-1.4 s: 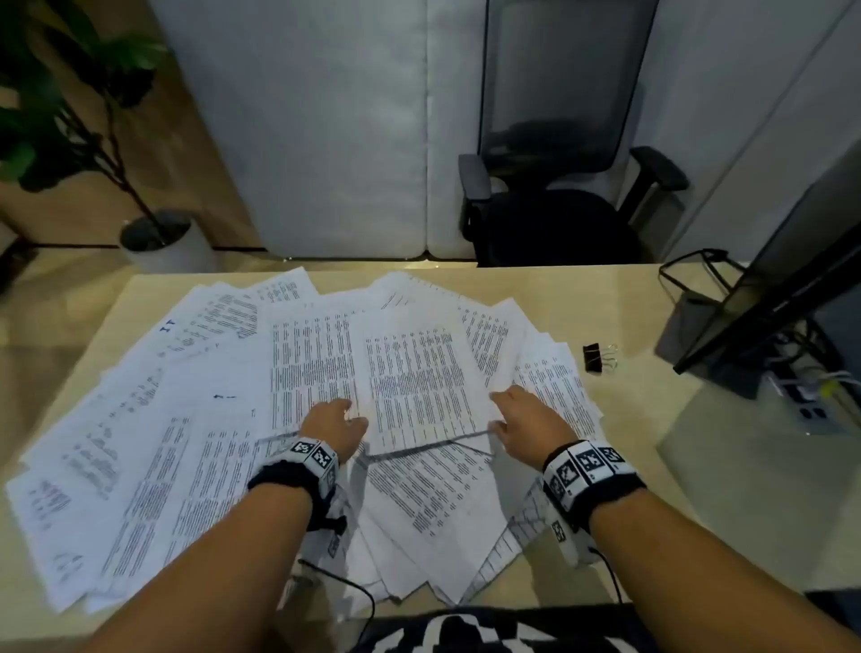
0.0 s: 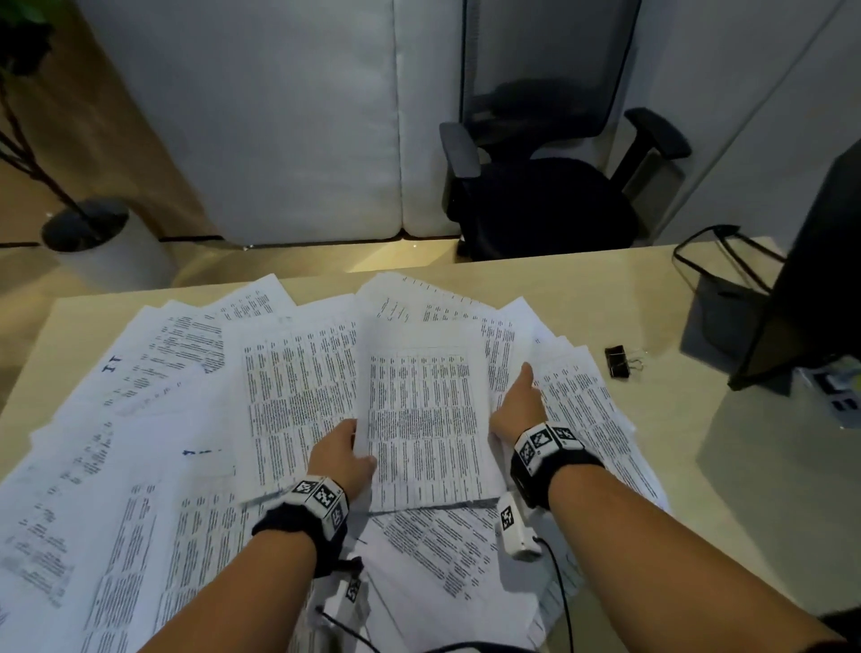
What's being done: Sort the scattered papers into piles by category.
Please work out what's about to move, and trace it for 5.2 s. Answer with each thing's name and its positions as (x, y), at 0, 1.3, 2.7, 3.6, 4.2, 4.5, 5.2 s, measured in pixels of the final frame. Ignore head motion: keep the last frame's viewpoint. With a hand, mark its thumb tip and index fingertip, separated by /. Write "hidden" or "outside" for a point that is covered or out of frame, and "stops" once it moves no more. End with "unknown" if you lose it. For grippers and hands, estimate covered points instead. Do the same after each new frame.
bunch of printed sheets: (425, 415) (378, 442) (438, 428) (424, 436) (427, 443) (432, 498) (424, 436)
sheet headed TASK LIST: hidden hidden hidden (536, 399) (452, 320) (442, 366) (430, 425)
left hand: (375, 453)/(368, 434) (332, 493)/(296, 437) (366, 457)/(355, 458) (373, 461)/(355, 443) (370, 465)/(357, 448) (369, 471)/(369, 452) (376, 443)/(359, 432)
right hand: (501, 419)/(529, 363) (541, 414)/(534, 419) (534, 392)/(550, 411) (584, 407)/(593, 402) (525, 302)/(527, 288) (490, 328)/(509, 288) (475, 381)/(482, 360)

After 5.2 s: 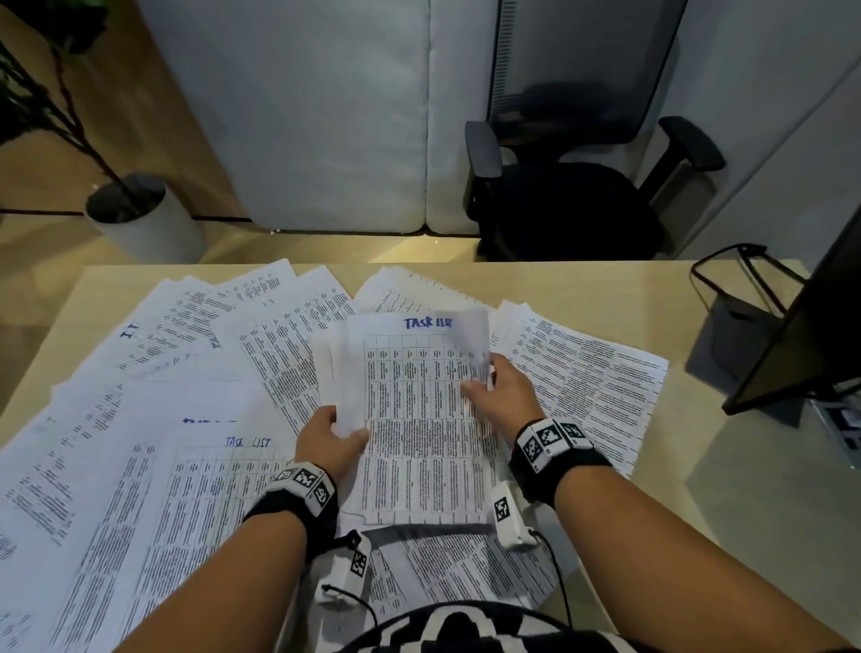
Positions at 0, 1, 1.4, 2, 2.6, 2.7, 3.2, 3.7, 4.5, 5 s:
bunch of printed sheets: (410, 428) (403, 434) (436, 431) (436, 428) (434, 416) (439, 413) (407, 339) (411, 348) (418, 337) (467, 350)
sheet headed TASK LIST: (417, 417) (399, 424) hidden hidden hidden hidden hidden hidden hidden hidden
left hand: (363, 429)/(349, 417) (357, 421)/(353, 411) (403, 452)/(363, 415) (395, 444)/(350, 419) (389, 429)/(368, 419) (383, 436)/(371, 410) (361, 378)/(331, 346) (356, 362)/(320, 328) (376, 364)/(363, 343) (381, 430)/(368, 374)
right hand: (466, 379)/(476, 359) (440, 390)/(438, 400) (556, 425)/(577, 389) (538, 344)/(554, 330) (520, 428)/(515, 422) (527, 426)/(527, 395) (477, 378)/(488, 336) (483, 365)/(497, 311) (480, 361)/(471, 352) (521, 362)/(515, 346)

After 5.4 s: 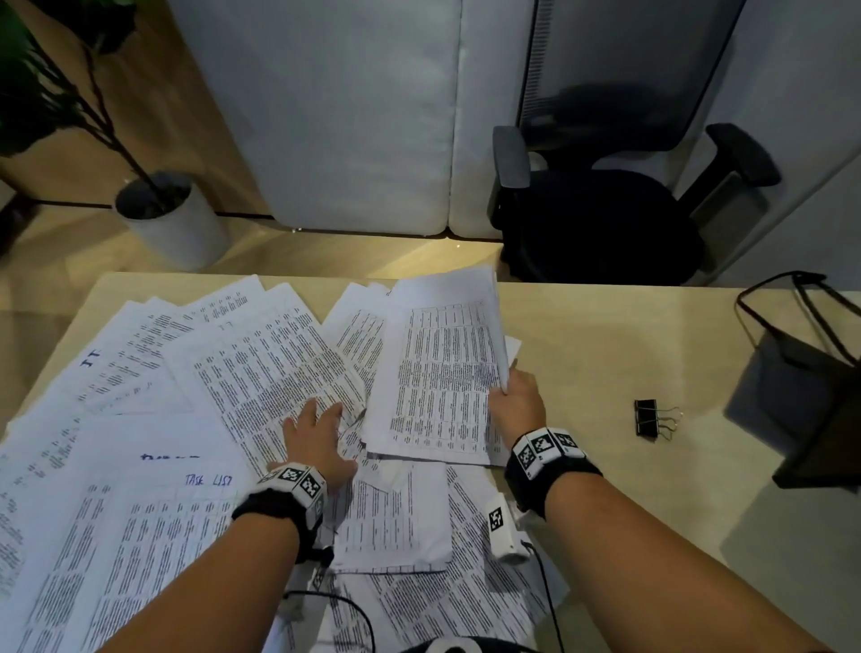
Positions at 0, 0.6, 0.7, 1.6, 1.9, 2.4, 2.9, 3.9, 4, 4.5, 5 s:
bunch of printed sheets: (441, 369) (554, 423) (556, 424) (593, 417) stops
bunch of printed sheets with faint IT heading: (264, 377) (264, 377) (264, 377) (264, 377) (264, 377) (264, 377) (274, 400) (311, 425) (308, 426) (321, 468) (302, 493)
left hand: (354, 462)/(335, 402) (343, 467)/(338, 403) (349, 464)/(349, 406) (387, 458)/(366, 414) (369, 460)/(361, 424) (274, 467)/(230, 446) (291, 463)/(246, 427) (186, 530)/(147, 495) (189, 520)/(162, 483) (199, 487)/(181, 458) (270, 512)/(250, 462)
right hand: (501, 388)/(494, 385) (624, 455)/(631, 424) (623, 456)/(636, 422) (518, 464)/(508, 432) (514, 454)/(504, 429) (405, 497)/(388, 477) (402, 476)/(398, 472) (332, 495)/(332, 442) (336, 501)/(334, 453) (399, 517)/(345, 476) (374, 456)/(411, 393)

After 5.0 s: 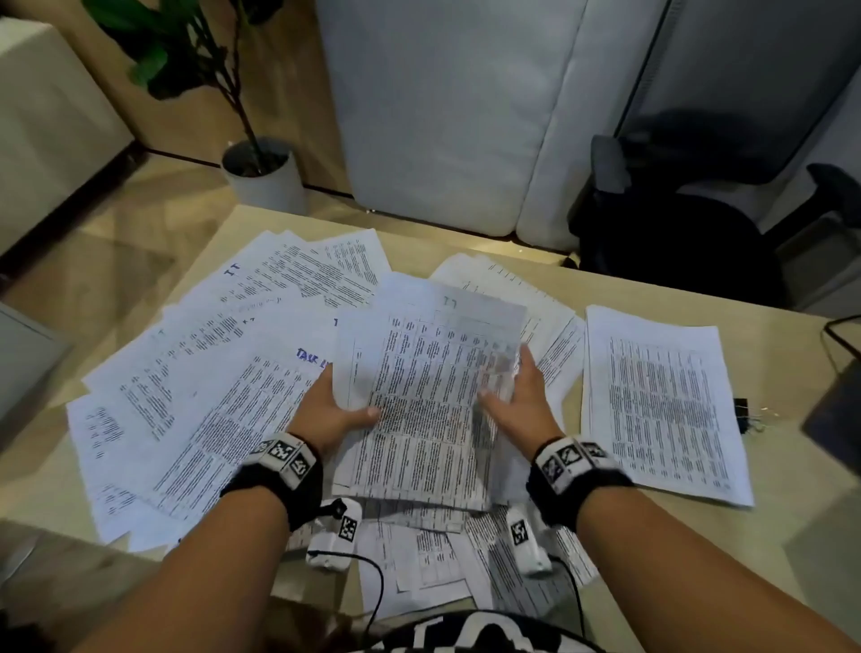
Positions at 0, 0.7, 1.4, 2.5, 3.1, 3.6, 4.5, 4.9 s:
bunch of printed sheets with faint IT heading: (428, 393) (415, 480) (418, 427) (406, 426) (407, 388) (459, 424) (457, 328) (449, 335)
few sheets headed TASK LIST: (256, 411) (282, 423) (315, 392) (297, 362) (263, 216) (361, 397) (501, 233) hidden
printed table sheet: hidden hidden hidden hidden (312, 282) (254, 419) stops
left hand: (381, 414)/(367, 372) (269, 430)/(229, 391) (321, 409)/(323, 398) (266, 403)/(275, 397) (224, 325)/(218, 302) (356, 431)/(348, 429) (385, 335)/(379, 295) (381, 333)/(374, 297)
right hand: (474, 388)/(510, 344) (462, 425)/(457, 407) (459, 399)/(470, 404) (450, 399)/(459, 380) (459, 375)/(464, 354) (514, 412)/(514, 394) (518, 338)/(554, 297) (521, 340)/(538, 284)

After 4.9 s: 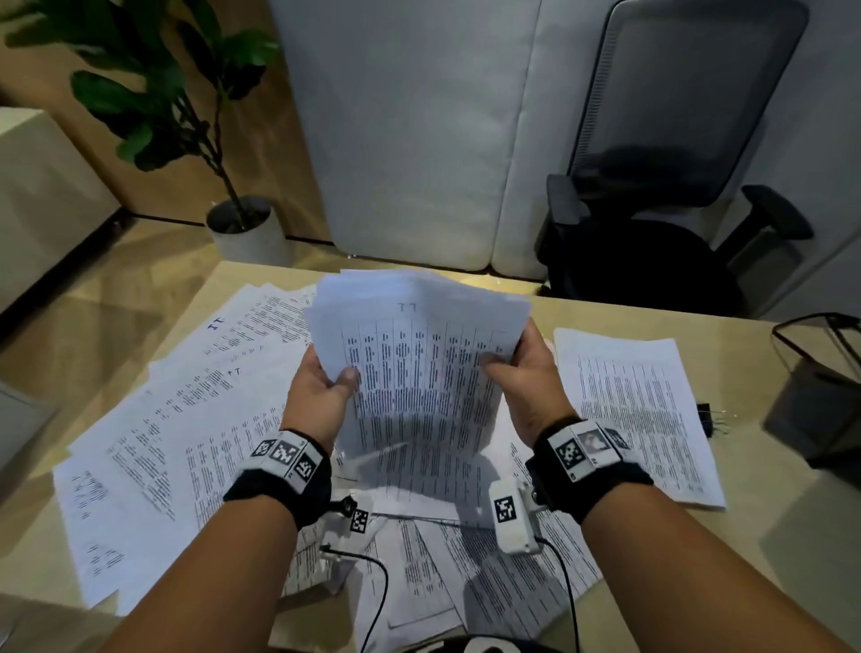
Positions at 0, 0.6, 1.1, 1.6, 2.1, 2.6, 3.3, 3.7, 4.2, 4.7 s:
bunch of printed sheets with faint IT heading: (420, 366) (425, 367) (432, 360) (556, 367) (629, 412) stops
bunch of printed sheets headed IT: hidden hidden hidden (448, 372) (448, 372) (448, 372) (448, 372) (442, 371) (405, 376) (387, 418)
left hand: (354, 369)/(346, 336) (364, 362)/(356, 324) (371, 434)/(370, 415) (496, 424)/(495, 407) (576, 454)/(563, 445) (558, 452)/(547, 427) (393, 440)/(374, 397) (395, 452)/(360, 390) (354, 368)/(349, 375) (320, 405)/(309, 427)
right hand: (482, 364)/(492, 313) (486, 368)/(497, 329) (492, 440)/(485, 444) (628, 431)/(625, 437) (718, 483)/(706, 475) (673, 467)/(656, 448) (513, 421)/(518, 406) (492, 402)/(495, 405) (479, 391)/(493, 401) (521, 376)/(518, 382)

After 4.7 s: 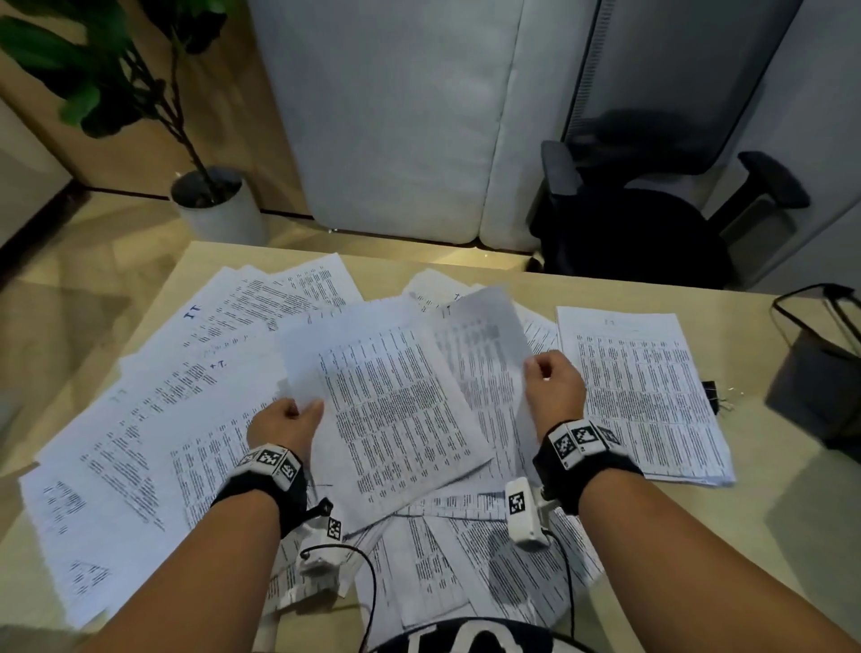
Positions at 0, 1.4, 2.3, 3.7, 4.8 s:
bunch of printed sheets headed IT: (390, 411) (421, 406) (433, 361) (623, 385) (646, 393)
left hand: (317, 399)/(306, 424) (349, 397)/(342, 386) (358, 329)/(355, 318) (570, 448)/(570, 409) (533, 419)/(525, 397)
right hand: (530, 361)/(528, 368) (489, 382)/(489, 387) (510, 342)/(524, 307) (705, 456)/(699, 436) (642, 423)/(630, 408)

